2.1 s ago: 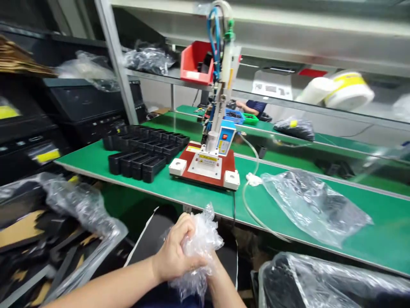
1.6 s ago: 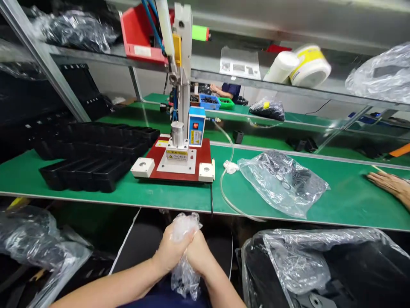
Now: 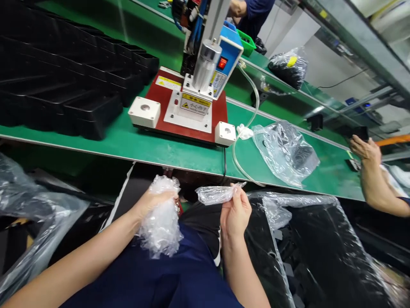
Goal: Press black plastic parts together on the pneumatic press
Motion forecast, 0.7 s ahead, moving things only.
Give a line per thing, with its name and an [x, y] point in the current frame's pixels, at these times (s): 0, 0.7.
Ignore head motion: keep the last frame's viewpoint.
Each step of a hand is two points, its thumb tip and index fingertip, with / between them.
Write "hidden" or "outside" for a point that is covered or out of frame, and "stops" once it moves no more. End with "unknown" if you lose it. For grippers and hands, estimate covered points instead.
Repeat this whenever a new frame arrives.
crumpled bunch of clear plastic wrappers: [161, 218] [193, 224]
left hand: [177, 194]/[172, 198] [216, 206]/[210, 198]
right hand: [233, 189]/[230, 186] [219, 200]/[225, 196]

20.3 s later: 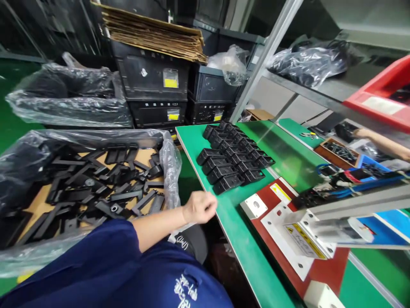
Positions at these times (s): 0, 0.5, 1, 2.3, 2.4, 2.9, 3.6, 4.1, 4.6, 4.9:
black plastic housing part: hidden [156, 168] hidden [273, 303] [272, 302] outside [272, 299] [282, 300] [328, 270] [359, 230]
left hand: [212, 202]/[212, 202] [162, 175]/[160, 169] unknown

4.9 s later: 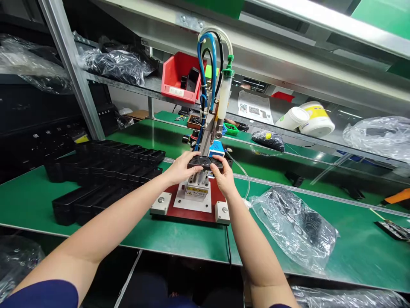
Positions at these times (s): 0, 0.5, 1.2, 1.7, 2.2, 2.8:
left hand: [201, 166]/[201, 153] [199, 154]/[201, 156] [167, 215]/[170, 206] [164, 226]/[167, 222] stops
right hand: [211, 164]/[213, 157] [213, 162]/[211, 160] [260, 205]/[253, 206] [265, 212]/[267, 214] [220, 170]/[217, 172] [191, 173]/[195, 157]

